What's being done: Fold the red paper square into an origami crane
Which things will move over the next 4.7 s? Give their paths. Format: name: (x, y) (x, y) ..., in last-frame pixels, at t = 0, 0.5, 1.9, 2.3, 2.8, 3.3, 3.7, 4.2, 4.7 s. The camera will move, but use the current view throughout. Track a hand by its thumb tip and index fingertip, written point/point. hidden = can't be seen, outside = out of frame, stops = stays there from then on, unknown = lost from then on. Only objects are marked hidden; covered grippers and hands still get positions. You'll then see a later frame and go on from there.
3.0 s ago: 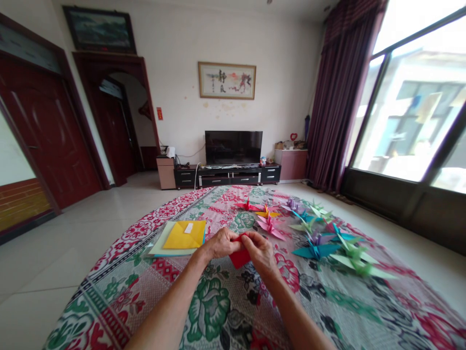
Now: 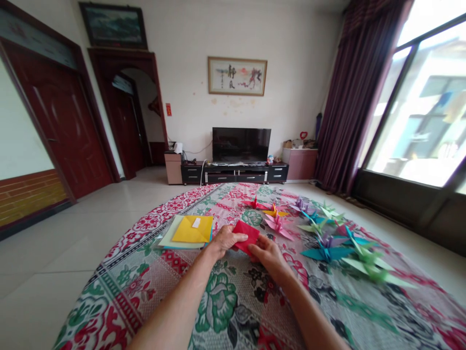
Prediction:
red origami paper: (245, 236) (244, 238) (254, 242) (253, 244) stops
left hand: (249, 234)/(247, 236) (245, 230)/(244, 232) (247, 241)/(250, 241) (247, 243)/(250, 238) (256, 249)/(258, 246) (257, 244)/(259, 243) (255, 234)/(256, 227) (253, 228)/(251, 227) (251, 227)/(250, 227)
right hand: (248, 242)/(247, 236) (246, 246)/(246, 242) (262, 241)/(266, 229) (262, 246)/(256, 243) (260, 247)/(256, 243) (262, 247)/(259, 244) (264, 249)/(260, 244) (264, 244)/(262, 244) (267, 243)/(266, 243)

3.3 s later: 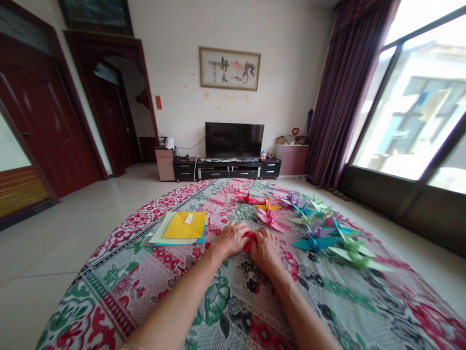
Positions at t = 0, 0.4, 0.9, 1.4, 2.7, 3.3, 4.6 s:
red origami paper: (249, 240) (248, 239) (248, 240) (248, 240) (249, 220) (246, 219) (246, 231)
left hand: (250, 237)/(251, 236) (247, 227)/(249, 222) (246, 223)/(244, 221) (243, 221)/(243, 221) (253, 231)/(254, 231) (250, 229)/(251, 229) (247, 229)/(250, 232)
right hand: (255, 240)/(252, 237) (256, 242)/(252, 237) (256, 237)/(255, 237) (259, 236)/(258, 236) (258, 228)/(259, 213) (255, 231)/(257, 212) (260, 237)/(252, 236)

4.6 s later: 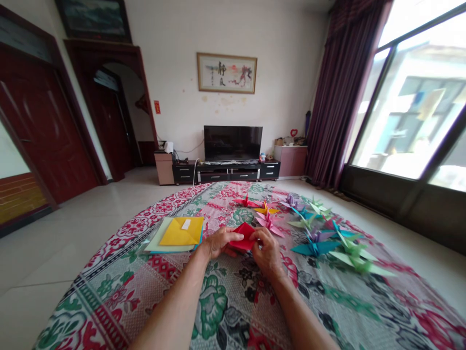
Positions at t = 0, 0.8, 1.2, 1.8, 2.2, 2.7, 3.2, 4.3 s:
left hand: (244, 235)/(248, 238) (246, 235)/(245, 239) (246, 229)/(246, 238) (244, 224)/(244, 233) (245, 233)/(245, 232) (244, 238)/(251, 232) (243, 229)/(245, 226) (245, 227)/(247, 224)
right hand: (258, 243)/(250, 242) (256, 242)/(248, 241) (256, 231)/(254, 229) (256, 233)/(254, 229) (255, 233)/(254, 230) (252, 233)/(252, 230) (254, 233)/(254, 231) (256, 233)/(254, 225)

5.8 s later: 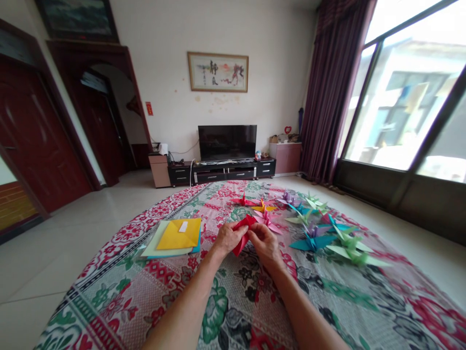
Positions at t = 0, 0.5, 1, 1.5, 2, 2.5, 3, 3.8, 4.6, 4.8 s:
left hand: (246, 226)/(246, 233) (242, 221)/(242, 231) (246, 224)/(247, 231) (248, 231)/(254, 226) (249, 232)/(254, 227) (247, 234)/(255, 229) (245, 230)/(249, 226) (236, 219)/(245, 225) (234, 219)/(240, 226) (234, 218)/(238, 225)

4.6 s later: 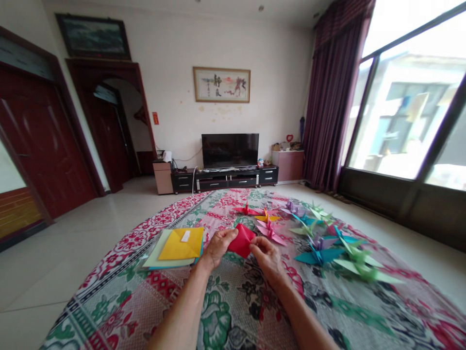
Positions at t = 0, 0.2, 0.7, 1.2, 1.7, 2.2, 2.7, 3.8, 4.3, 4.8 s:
red origami paper: (242, 240) (242, 240) (245, 244) (245, 247) (247, 248) (248, 251) (243, 241) (239, 245) (245, 236) (244, 236)
left hand: (237, 230)/(243, 236) (238, 228)/(242, 236) (243, 236)/(248, 238) (248, 243)/(251, 243) (251, 245)/(255, 244) (253, 245)/(252, 248) (243, 234)/(245, 231) (236, 228)/(237, 230) (231, 223)/(238, 229) (246, 240)/(246, 242)
right hand: (249, 244)/(250, 245) (248, 243)/(248, 243) (251, 241)/(249, 244) (251, 241)/(248, 240) (252, 238)/(249, 238) (252, 238)/(251, 234) (250, 241)/(252, 231) (247, 245)/(245, 237) (254, 239)/(252, 237) (252, 240)/(252, 239)

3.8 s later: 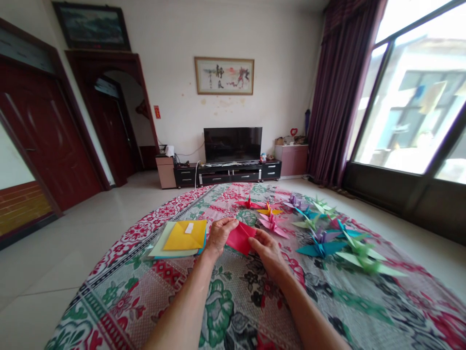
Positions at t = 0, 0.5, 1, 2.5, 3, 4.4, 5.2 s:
red origami paper: (241, 237) (247, 228) (246, 229) (254, 230) (254, 229) (250, 232) (256, 230)
left hand: (238, 221)/(239, 222) (233, 216)/(240, 222) (248, 232)/(248, 234) (246, 223)/(245, 225) (247, 229)/(245, 221) (250, 233)/(252, 228) (246, 227)/(250, 226)
right hand: (249, 237)/(247, 230) (256, 231)/(255, 229) (255, 232)/(254, 231) (259, 233)/(258, 226) (257, 234)/(255, 227) (254, 236)/(253, 227) (259, 232)/(257, 227)

